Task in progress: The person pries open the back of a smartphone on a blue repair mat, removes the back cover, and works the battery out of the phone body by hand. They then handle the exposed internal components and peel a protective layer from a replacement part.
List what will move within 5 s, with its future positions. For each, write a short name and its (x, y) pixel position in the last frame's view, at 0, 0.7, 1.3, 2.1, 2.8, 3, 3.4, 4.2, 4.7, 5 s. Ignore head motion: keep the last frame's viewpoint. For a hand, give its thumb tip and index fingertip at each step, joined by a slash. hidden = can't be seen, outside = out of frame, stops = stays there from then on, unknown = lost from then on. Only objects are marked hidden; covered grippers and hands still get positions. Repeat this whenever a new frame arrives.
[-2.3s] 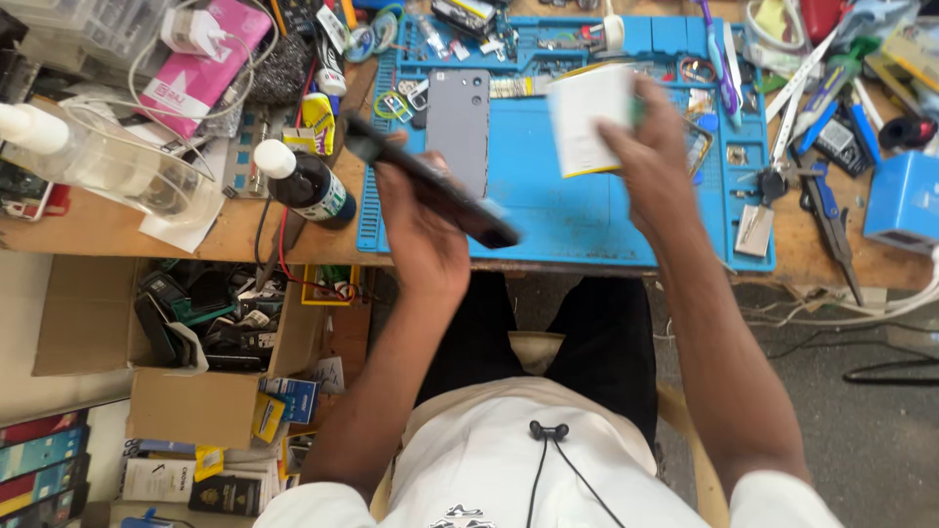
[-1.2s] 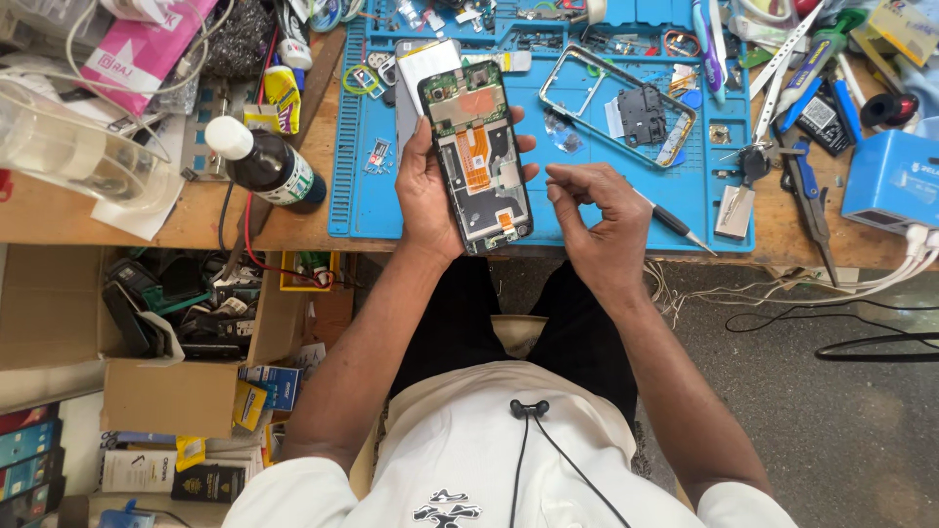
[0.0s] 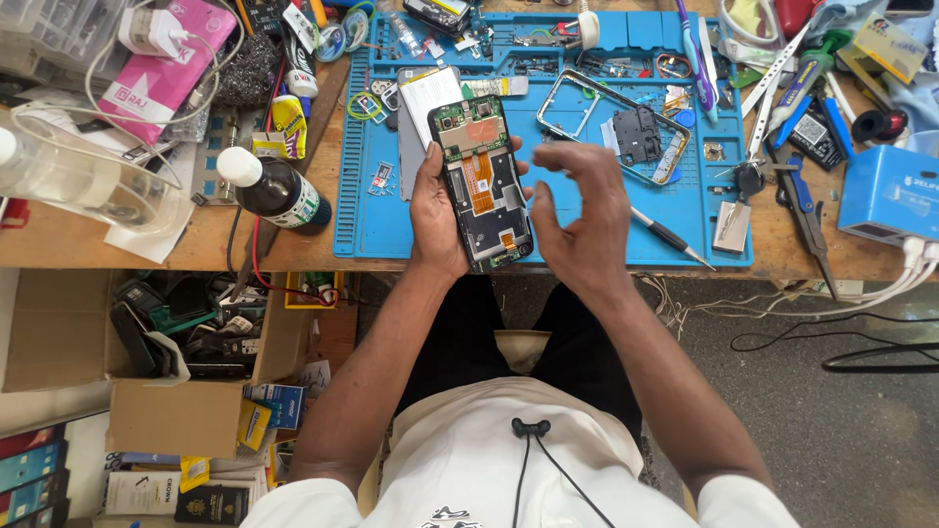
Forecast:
right hand: (544, 186)/(543, 153) (494, 155)/(479, 117) (507, 156)/(479, 124) (485, 166)/(474, 129) (490, 170)/(492, 160) (499, 186)/(502, 177) (497, 193)/(501, 186) (529, 248)/(521, 240) (536, 257)/(523, 245) (531, 260)/(525, 243)

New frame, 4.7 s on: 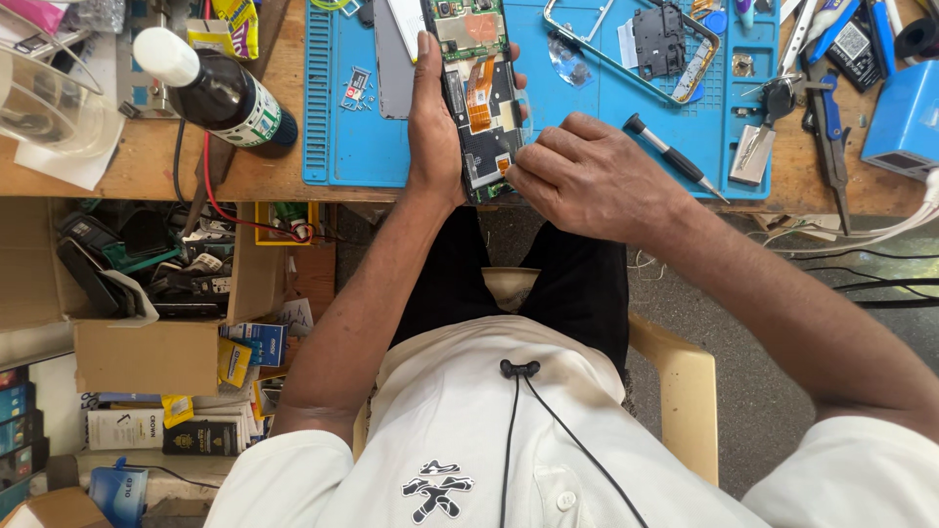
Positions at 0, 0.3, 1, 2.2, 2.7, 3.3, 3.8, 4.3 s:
opened smartphone body: (478, 95) (480, 96) (483, 99) (509, 59) (475, 33) (368, 93) (352, 236) (377, 249)
black and silver screwdriver: (676, 158) (676, 158) (676, 158) (676, 158) (663, 146) (667, 134) (667, 134) (675, 212)
hollow phone rim frame: (631, 41) (631, 41) (631, 41) (631, 41) (631, 41) (630, 32) (612, 31) (622, 36)
left hand: (418, 44)/(504, 43) (423, 47)/(505, 41) (427, 48)/(506, 45) (528, 85)/outside (518, 81)/outside (410, 125)/(285, 62) (394, 261)/(279, 200) (418, 284)/(323, 200)
right hand: (533, 186)/(519, 171) (526, 189)/(521, 169) (525, 150)/(526, 144) (526, 166)/(532, 115) (640, 145)/(651, 115) (646, 106)/(689, 31) (619, 104)/outside (661, 210)/(679, 192)

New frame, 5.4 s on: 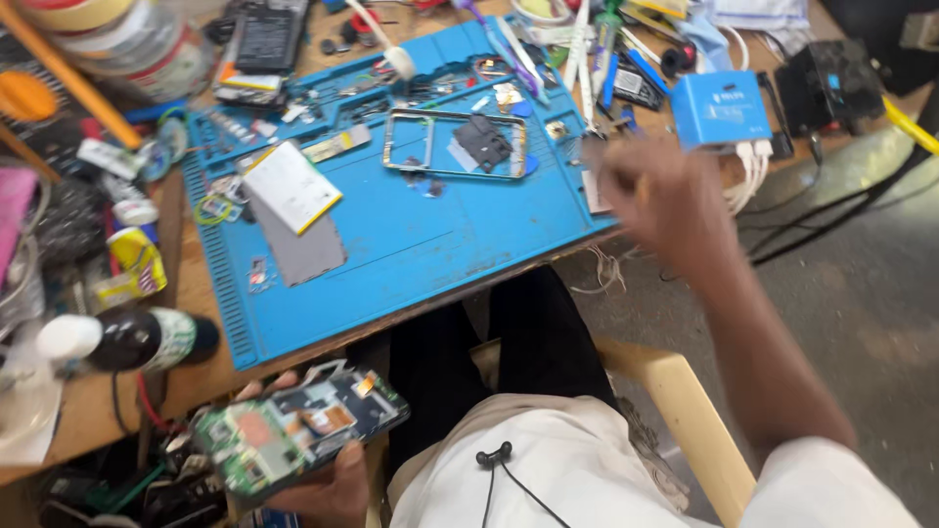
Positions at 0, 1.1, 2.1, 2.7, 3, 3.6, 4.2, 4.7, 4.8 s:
opened smartphone body: (301, 428) (320, 412) (387, 184) (197, 91) (326, 107) (366, 136) (378, 144) stops
hollow phone rim frame: (456, 144) (296, 205) (237, 207) stops
thin shiny pry blade: (424, 183) (424, 183) (424, 183) (424, 183) (429, 181) (430, 156) stops
phone display panel: hidden hidden (387, 184) (197, 91) (326, 107) (366, 136) (378, 144) stops
left hand: (348, 430)/(234, 402) (369, 424)/(236, 397) (282, 123)/(381, 96) (8, 36)/outside (216, 58)/(284, 21) (273, 48)/(386, 40) (295, 52)/(397, 53) stops
right hand: (602, 177)/(607, 170) (276, 236)/(321, 196) (429, 201)/(408, 197) (442, 123)/(436, 111) (435, 186)/(439, 160) (445, 181)/(442, 157) (444, 172)/(448, 159) (442, 175)/(431, 150) (440, 171)/(433, 151)

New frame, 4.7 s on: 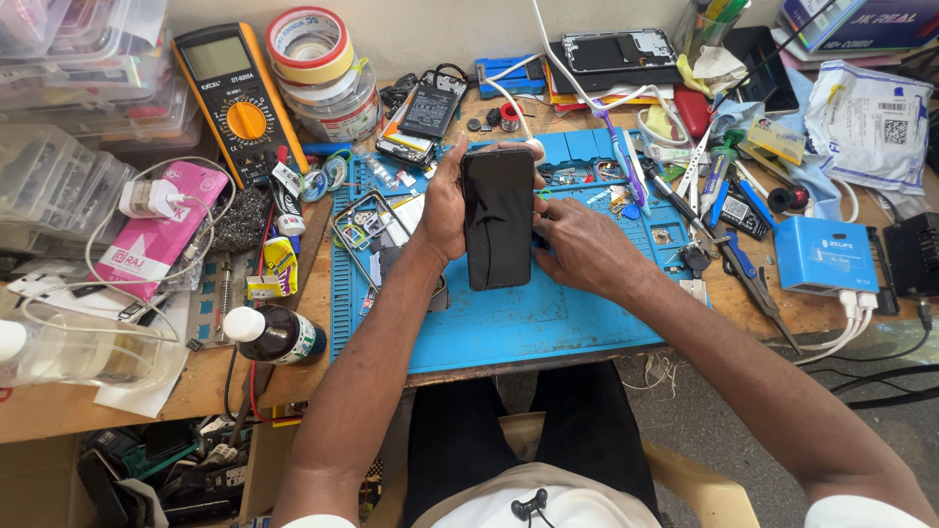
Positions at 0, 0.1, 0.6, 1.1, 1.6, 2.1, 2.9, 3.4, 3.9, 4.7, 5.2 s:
opened smartphone body: (497, 219) (497, 219) (497, 219) (505, 223) (509, 226) (510, 224) (511, 226) (515, 225) (517, 227) (525, 232) (534, 234)
thin shiny pry blade: (538, 239) (539, 237) (538, 226) (580, 150) (518, 149) (512, 151) (518, 149) (511, 154) (509, 158) (508, 166) (531, 162)
phone display panel: (497, 219) (497, 219) (497, 219) (505, 223) (509, 226) (510, 224) (511, 226) (515, 225) (517, 227) (525, 232) (535, 235)
left hand: (460, 134)/(531, 148) (460, 133)/(531, 148) (461, 135)/(533, 152) (471, 138)/(541, 158) (475, 142)/(542, 169) (477, 142)/(545, 175) (478, 143)/(547, 172) (481, 146)/(551, 179) (484, 147)/(551, 184) (489, 154)/(566, 179) (497, 170)/(579, 178)
right hand: (540, 252)/(535, 228) (538, 247)/(536, 228) (536, 240)/(531, 205) (576, 169)/(574, 160) (536, 150)/(544, 143) (533, 153)/(540, 143) (530, 158)/(540, 147) (524, 161)/(533, 152) (524, 165)/(533, 153) (536, 167)/(525, 153) (547, 168)/(524, 168)

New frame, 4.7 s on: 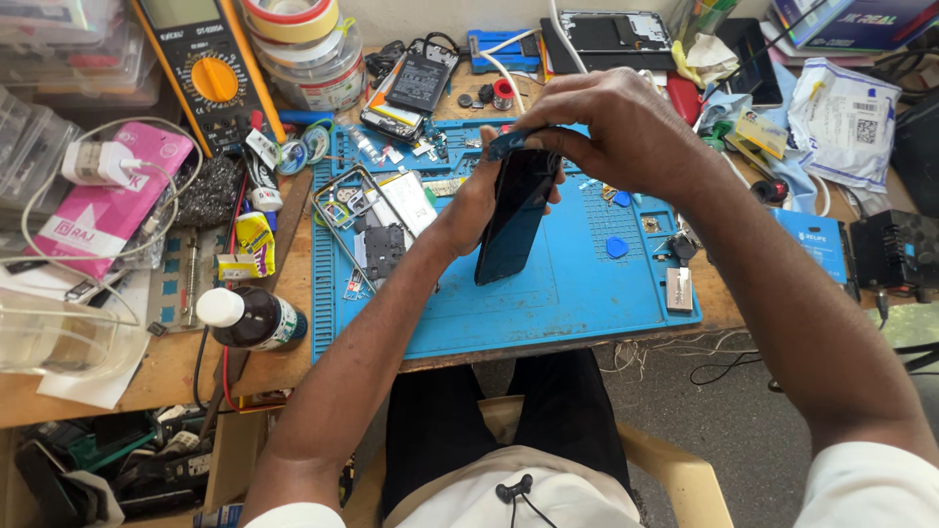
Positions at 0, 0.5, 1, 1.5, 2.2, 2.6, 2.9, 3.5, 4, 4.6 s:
opened smartphone body: (515, 216) (524, 217) (527, 220) (531, 222) (531, 231) (531, 229) (534, 229) (527, 229) (526, 231) (522, 236)
thin shiny pry blade: (506, 144) (530, 141) (527, 158) (533, 162) (548, 170) (554, 158) (569, 174) (559, 182) (562, 179) (576, 179)
phone display panel: (515, 216) (526, 219) (528, 221) (533, 223) (533, 234) (532, 232) (536, 232) (531, 234) (529, 235) (524, 238)
left hand: (482, 132)/(558, 162) (491, 149)/(570, 162) (497, 156)/(574, 161) (507, 156)/(577, 163) (530, 233)/(572, 174) (537, 233)/(572, 155) (543, 233)/(579, 151) (538, 230)/(573, 149) (537, 230)/(573, 151) (501, 244)/(557, 168)
right hand: (531, 147)/(521, 132) (544, 149)/(519, 148) (531, 163)/(511, 153) (539, 165)/(517, 166) (546, 180)/(553, 174) (565, 160)/(550, 155) (589, 154)/(576, 150) (581, 164)/(574, 159) (578, 173)/(567, 165) (583, 194)/(579, 180)

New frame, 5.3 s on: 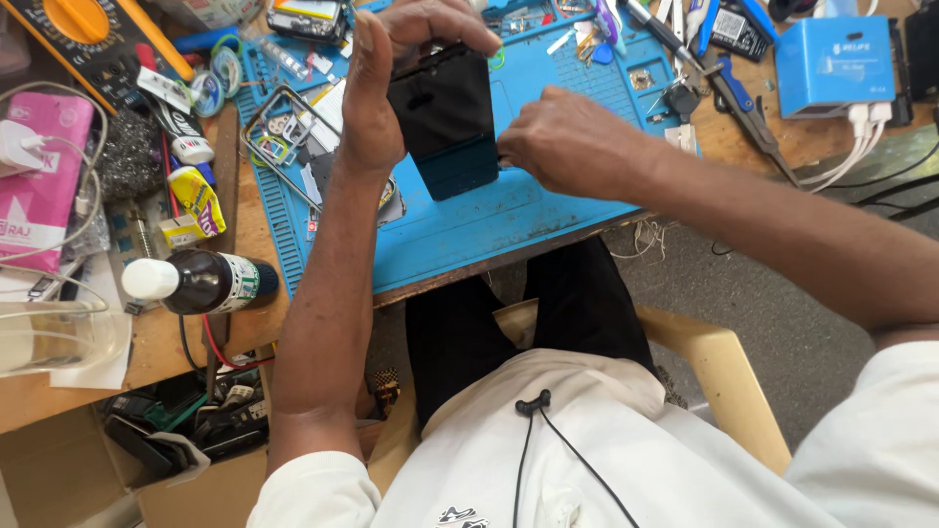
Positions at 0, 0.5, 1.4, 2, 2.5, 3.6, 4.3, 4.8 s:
opened smartphone body: (446, 123) (452, 126) (469, 130) (485, 155) (497, 185) (457, 135) (448, 125) (454, 134)
thin shiny pry blade: (503, 160) (511, 90) (461, 61) hidden hidden (577, 138) (606, 141) (628, 143)
phone display panel: (446, 123) (452, 126) (471, 132) (490, 154) hidden (485, 122) (605, 98) (571, 92)
left hand: (349, 29)/(483, 59) (348, 49)/(492, 32) (361, 3)/(510, 2) (476, 38)/(514, 1) (464, 4)/(490, 59) outside/(445, 53) outside/(403, 40) outside/(399, 61)
right hand: (503, 163)/(507, 159) (513, 113)/(514, 103) (518, 57)/(494, 53) (498, 98)/(452, 106) (552, 129)/(536, 130) (575, 160)/(571, 109) (545, 171)/(608, 45) (533, 173)/(561, 73)

